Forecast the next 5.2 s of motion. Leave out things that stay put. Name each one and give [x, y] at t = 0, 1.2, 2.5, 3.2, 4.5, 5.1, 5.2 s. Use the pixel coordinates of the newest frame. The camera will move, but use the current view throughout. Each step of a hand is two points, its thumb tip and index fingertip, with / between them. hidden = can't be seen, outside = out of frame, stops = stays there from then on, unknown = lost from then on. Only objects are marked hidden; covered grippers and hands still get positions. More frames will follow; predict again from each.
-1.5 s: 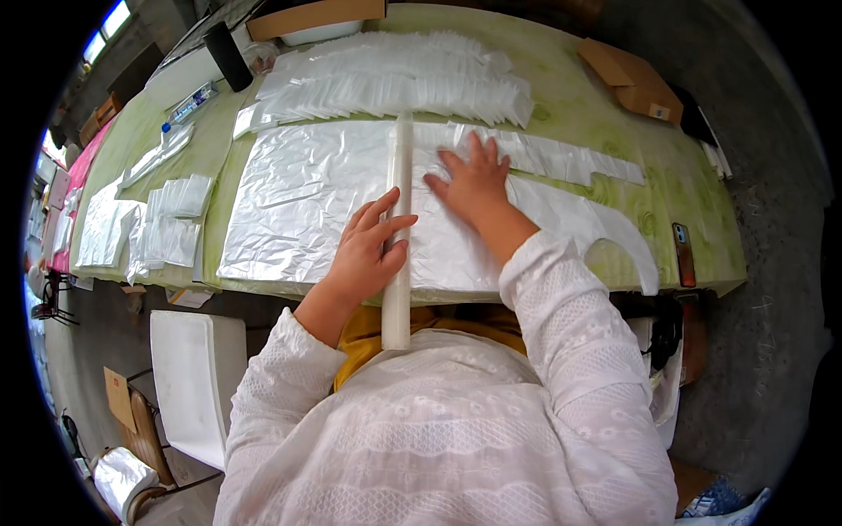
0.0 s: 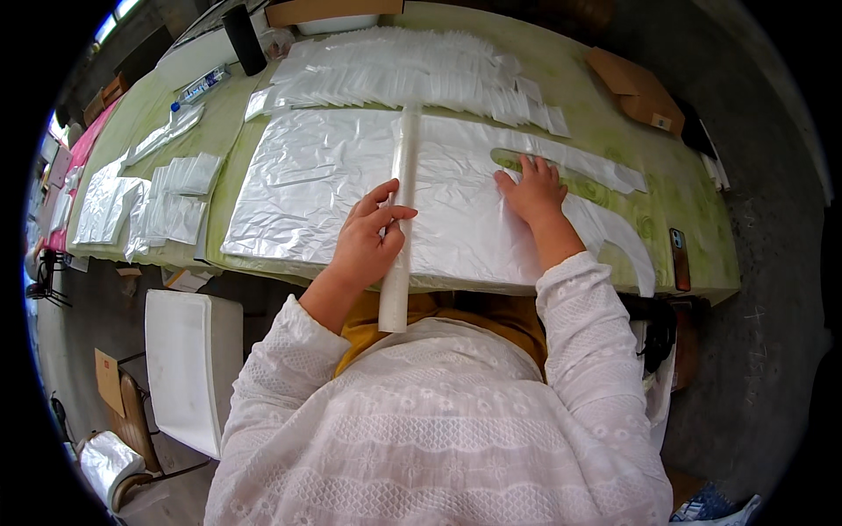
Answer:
white rolling tube: [401, 217] [322, 211] [252, 179] [381, 220] [418, 247] [435, 244] [440, 236]
thin white plastic apron: [362, 184] [299, 186] [256, 160] [370, 181] [370, 216] [382, 244] [382, 243]
left hand: [393, 228]/[410, 215] [291, 242]/[300, 219] [267, 212]/[249, 174] [379, 193]/[344, 161] [376, 259]/[375, 243] [391, 300]/[395, 292] [390, 300]/[395, 293]
right hand: [496, 181]/[516, 156] [611, 250]/[617, 236] [550, 298]/[547, 292] [406, 323]/[402, 280] [494, 320]/[495, 291] [493, 312]/[497, 291] [496, 305]/[500, 287]

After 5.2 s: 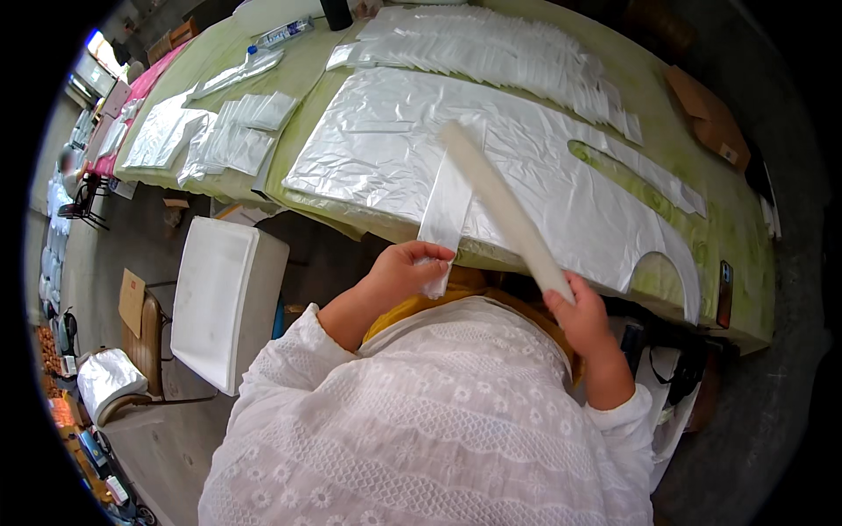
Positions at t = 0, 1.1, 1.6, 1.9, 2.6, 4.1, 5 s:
white rolling tube: [508, 212] [596, 190] stops
thin white plastic apron: [449, 208] [477, 222] [479, 213] [479, 214] [480, 182] [499, 205] [472, 268]
left hand: [446, 266]/[451, 260] [449, 224]/[458, 213] [455, 146]/[474, 117] [436, 244]/[469, 219] [484, 216]/[481, 175] [482, 202]/[470, 196] [467, 271]/[468, 242]
right hand: [549, 293]/[555, 276] [492, 259]/[479, 231] [492, 258]/[477, 234] [492, 250]/[483, 236] [491, 186]/[496, 192] [514, 206]/[522, 216] [495, 272]/[488, 237]

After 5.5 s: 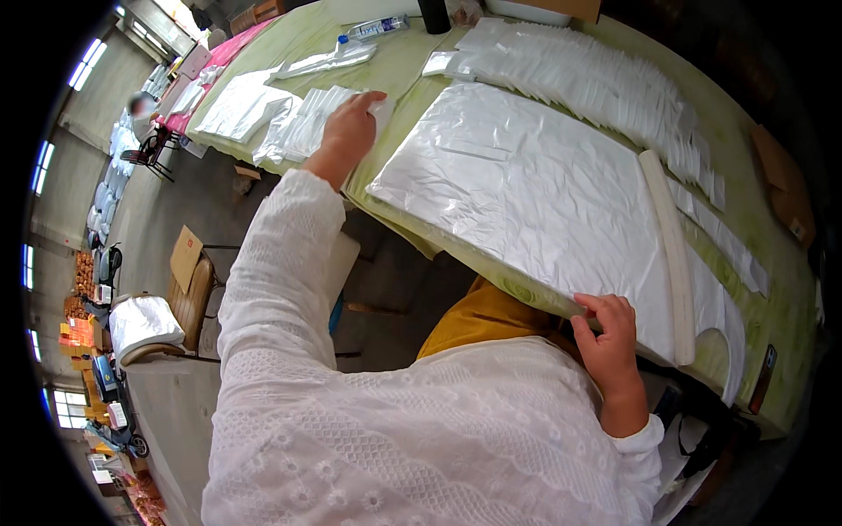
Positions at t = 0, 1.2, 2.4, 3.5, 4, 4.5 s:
white rolling tube: [674, 252] [670, 249] [617, 279] stops
thin white plastic apron: [546, 204] [546, 204] [546, 204] [597, 226] stops
left hand: [366, 115]/[382, 99] [488, 137]/[494, 122] [619, 292]/[630, 295] [671, 310]/[667, 308] [672, 309]/[665, 306] [683, 291]/[675, 295]
right hand: [576, 321]/[578, 301] [667, 346]/[686, 320] [653, 332]/[672, 308] [671, 370]/[680, 365] [674, 357]/[687, 347] [672, 359]/[682, 345]

